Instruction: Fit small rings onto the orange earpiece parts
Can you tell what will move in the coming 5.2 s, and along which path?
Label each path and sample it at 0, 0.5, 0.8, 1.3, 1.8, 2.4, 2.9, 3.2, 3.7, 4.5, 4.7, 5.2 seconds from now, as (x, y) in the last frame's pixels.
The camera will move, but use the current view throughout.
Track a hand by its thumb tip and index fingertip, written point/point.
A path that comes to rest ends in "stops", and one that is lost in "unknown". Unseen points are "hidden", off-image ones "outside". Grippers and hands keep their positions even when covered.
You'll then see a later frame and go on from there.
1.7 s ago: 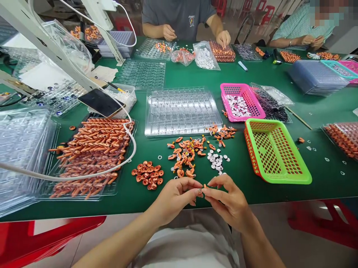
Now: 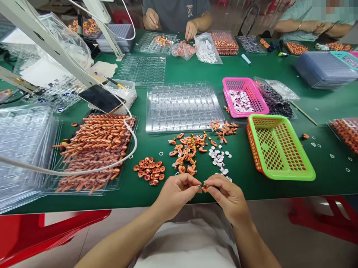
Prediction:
orange earpiece with yellow component: (204, 189) (209, 191) (208, 188) (203, 206) (203, 190) (203, 187) (206, 184) (206, 183) (207, 182) (204, 183) (205, 183) (202, 185)
left hand: (202, 188)/(201, 188) (201, 188)/(203, 178) (199, 187)/(200, 181) (205, 201)/(210, 202) (206, 194)/(206, 189) (203, 188)/(207, 185) (203, 185)/(208, 181) (208, 186)/(210, 180) (206, 182)/(209, 178) (204, 182)/(208, 178) (206, 185)/(207, 179) (207, 188)/(205, 183)
right hand: (209, 189)/(204, 186) (213, 188)/(209, 187) (213, 189)/(209, 186) (211, 204)/(205, 205) (212, 198)/(210, 179) (209, 188)/(205, 185) (210, 185)/(208, 184) (211, 188)/(209, 184) (212, 190)/(210, 185) (209, 189)/(205, 184) (210, 187)/(207, 186) (208, 188)/(207, 191)

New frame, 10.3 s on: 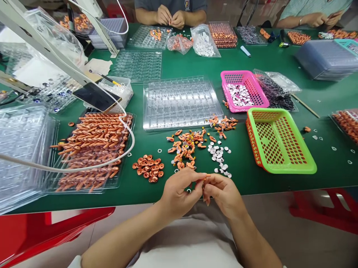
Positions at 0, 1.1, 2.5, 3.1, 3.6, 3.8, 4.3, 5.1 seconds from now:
orange earpiece with yellow component: (205, 182) (201, 173) (202, 174) (202, 184) (205, 190) stops
left hand: (201, 180)/(209, 178) (196, 180)/(203, 174) (198, 179)/(204, 172) (201, 186)/(203, 184) (201, 195)/(207, 191) stops
right hand: (204, 186)/(201, 184) (200, 187)/(198, 179) (205, 183)/(202, 175) (205, 187)/(202, 182) (208, 194)/(205, 186) stops

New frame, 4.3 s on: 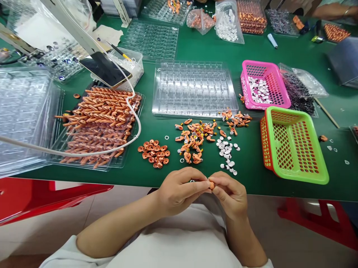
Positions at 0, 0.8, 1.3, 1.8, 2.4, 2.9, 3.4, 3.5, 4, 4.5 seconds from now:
left hand: (206, 190)/(214, 187) (206, 190)/(213, 187) (203, 188)/(211, 187) (204, 189)/(211, 189) (201, 187)/(212, 187) (198, 188)/(211, 185) stops
right hand: (213, 189)/(212, 181) (212, 190)/(211, 181) (211, 189)/(209, 181) (211, 190)/(209, 182) (210, 190)/(208, 182) (211, 189)/(209, 181) (210, 189)/(208, 182) (209, 188)/(208, 181) (208, 188)/(205, 180) (208, 190)/(203, 181)

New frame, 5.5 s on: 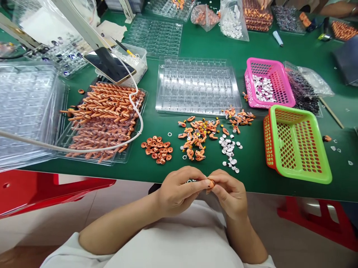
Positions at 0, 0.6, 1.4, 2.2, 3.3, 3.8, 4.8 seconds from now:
orange earpiece with yellow component: (211, 184) (211, 183) (210, 183) (208, 183) (207, 176) (209, 169) (208, 168)
left hand: (201, 186)/(215, 185) (201, 186)/(214, 184) (200, 186)/(212, 184) (198, 186)/(211, 184) (199, 179)/(210, 176) (209, 171)/(210, 169) (211, 175)/(207, 172)
right hand: (214, 187)/(209, 180) (213, 187)/(211, 179) (212, 187)/(211, 179) (210, 188)/(208, 180) (209, 180)/(207, 175) (211, 174)/(208, 167) (214, 178)/(209, 171)

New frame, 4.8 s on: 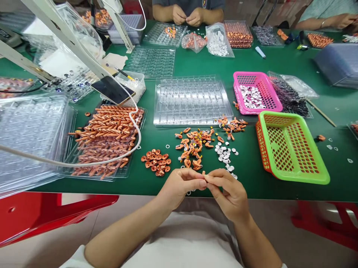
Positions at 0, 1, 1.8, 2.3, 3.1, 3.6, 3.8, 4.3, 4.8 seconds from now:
orange earpiece with yellow component: (204, 176) (206, 184) (207, 189) (204, 182) (203, 186) stops
left hand: (207, 183)/(204, 180) (204, 189)/(204, 186) (203, 195)/(209, 196) (200, 186)/(201, 182) (205, 190)/(203, 185) (205, 190)/(201, 186) (204, 190)/(200, 185) (204, 189)/(199, 186) (206, 191)/(203, 184)
right hand: (210, 186)/(204, 180) (210, 190)/(208, 184) (208, 195)/(209, 192) (207, 190)/(205, 186) (208, 191)/(204, 190) (207, 192)/(204, 188) (206, 190)/(205, 187) (206, 191)/(204, 184) (207, 193)/(206, 188)

